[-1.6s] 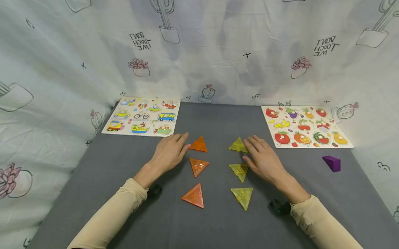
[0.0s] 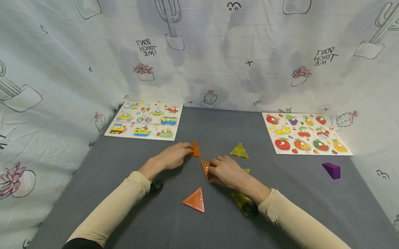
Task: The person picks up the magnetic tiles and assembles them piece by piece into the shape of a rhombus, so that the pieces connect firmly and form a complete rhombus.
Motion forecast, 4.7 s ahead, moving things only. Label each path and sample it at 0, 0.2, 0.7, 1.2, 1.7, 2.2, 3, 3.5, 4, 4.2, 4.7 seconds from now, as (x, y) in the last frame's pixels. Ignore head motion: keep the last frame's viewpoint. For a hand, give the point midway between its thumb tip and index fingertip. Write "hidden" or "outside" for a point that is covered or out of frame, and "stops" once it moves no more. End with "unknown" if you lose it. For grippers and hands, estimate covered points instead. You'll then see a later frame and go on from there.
orange triangular magnetic tile: (195, 151) (194, 152) (192, 155) (193, 156) (197, 157) (198, 158) (201, 160) (198, 160) stops
orange triangular magnetic tile: (206, 168) (206, 168) (207, 159) (210, 157) (210, 158) (209, 159) (208, 156) stops
orange triangular magnetic tile: (196, 200) (196, 200) (196, 200) (196, 200) (196, 200) (196, 200) (196, 200) (196, 200) (193, 193) (189, 188) (182, 171)
left hand: (188, 154) (186, 155) (184, 160) (186, 159) (190, 160) (191, 162) (193, 165) (199, 191) (191, 194) (187, 190) (179, 173)
right hand: (208, 179) (208, 177) (201, 165) (206, 159) (206, 157) (205, 157) (204, 156) stops

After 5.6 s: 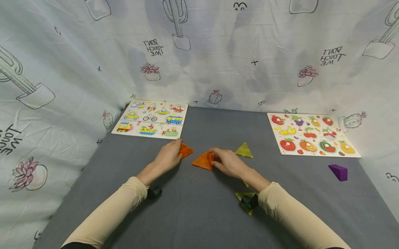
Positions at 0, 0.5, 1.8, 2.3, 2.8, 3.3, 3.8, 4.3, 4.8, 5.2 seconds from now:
orange triangular magnetic tile: (185, 150) (190, 149) (198, 153) (198, 154) stops
left hand: (179, 148) (185, 151) (195, 156) (195, 158) (195, 160) (195, 161) (196, 160) stops

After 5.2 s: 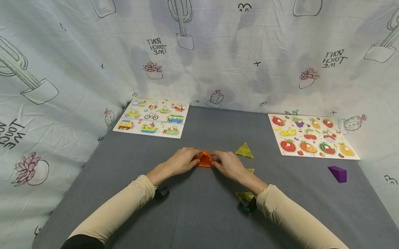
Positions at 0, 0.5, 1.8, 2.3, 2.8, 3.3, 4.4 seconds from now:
orange triangular magnetic tile: (205, 162) (205, 162) (200, 159) (197, 156) stops
orange triangular magnetic tile: (209, 157) (209, 158) (205, 155) (201, 152) stops
orange triangular magnetic tile: (201, 156) (202, 155) (198, 154) (193, 152) stops
yellow triangular magnetic tile: (244, 151) (244, 151) (244, 150) (244, 150) (244, 150) (247, 150) (235, 154)
yellow triangular magnetic tile: (251, 171) (251, 171) (251, 171) (251, 171) (251, 171) (263, 174) (262, 165)
left hand: (200, 158) (202, 155) (200, 151) (195, 147) (220, 153) (239, 160) (229, 162)
right hand: (208, 160) (209, 161) (240, 155) (244, 156) (246, 161) (247, 170) (255, 163)

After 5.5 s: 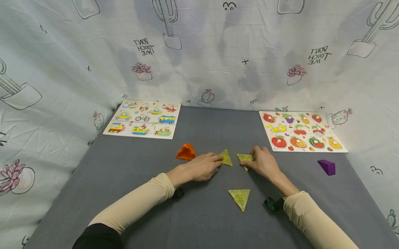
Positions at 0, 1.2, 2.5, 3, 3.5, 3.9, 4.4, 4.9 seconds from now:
yellow triangular magnetic tile: (226, 158) (233, 161) (236, 162) (235, 161) (234, 162) (235, 161) (239, 159) (239, 160)
yellow triangular magnetic tile: (240, 198) (240, 198) (240, 198) (240, 198) (243, 198) (239, 194) (229, 183) (220, 170)
left hand: (220, 167) (227, 170) (229, 172) (234, 184) (240, 203) (234, 202) (226, 188) (217, 174)
right hand: (246, 161) (248, 155) (240, 156) (241, 155) (242, 155) (243, 154) (247, 152) (248, 152)

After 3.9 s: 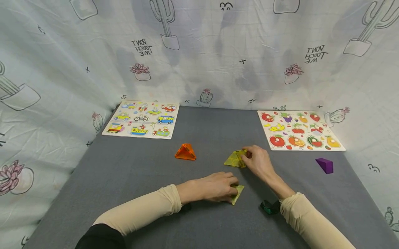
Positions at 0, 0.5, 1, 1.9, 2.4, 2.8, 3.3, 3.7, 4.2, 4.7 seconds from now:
yellow triangular magnetic tile: (237, 193) (228, 182) (218, 169) (217, 160) (222, 155) (224, 153) (226, 154) (229, 155) stops
left hand: (232, 201) (224, 187) (215, 173) (211, 160) (216, 160) (220, 159) (223, 160) (225, 161) stops
right hand: (241, 153) (245, 152) (246, 151) (244, 153) (245, 160) (247, 163) (246, 164) (246, 164) (244, 164) (242, 162)

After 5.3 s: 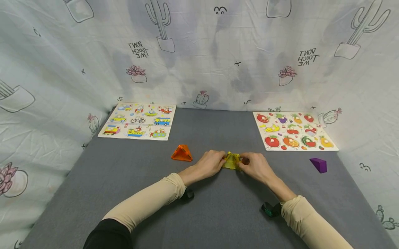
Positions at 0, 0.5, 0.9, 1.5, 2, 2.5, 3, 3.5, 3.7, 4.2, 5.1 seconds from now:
orange triangular magnetic tile: (181, 156) (181, 156) (181, 156) (181, 156) (182, 156) (183, 157) (183, 156) (183, 156) (183, 156) (184, 158) (190, 163)
orange triangular magnetic tile: (178, 151) (178, 151) (178, 151) (178, 151) (179, 152) (181, 153) (180, 152) (180, 152) (180, 152) (180, 156) (186, 163)
left hand: (224, 162) (224, 162) (225, 163) (220, 161) (198, 147) (183, 144) (181, 146) (181, 147) (181, 147) (183, 150) (188, 155)
right hand: (237, 162) (237, 163) (236, 163) (233, 161) (231, 157) (231, 157) (230, 157) (231, 157) (231, 157) (233, 156) (235, 157)

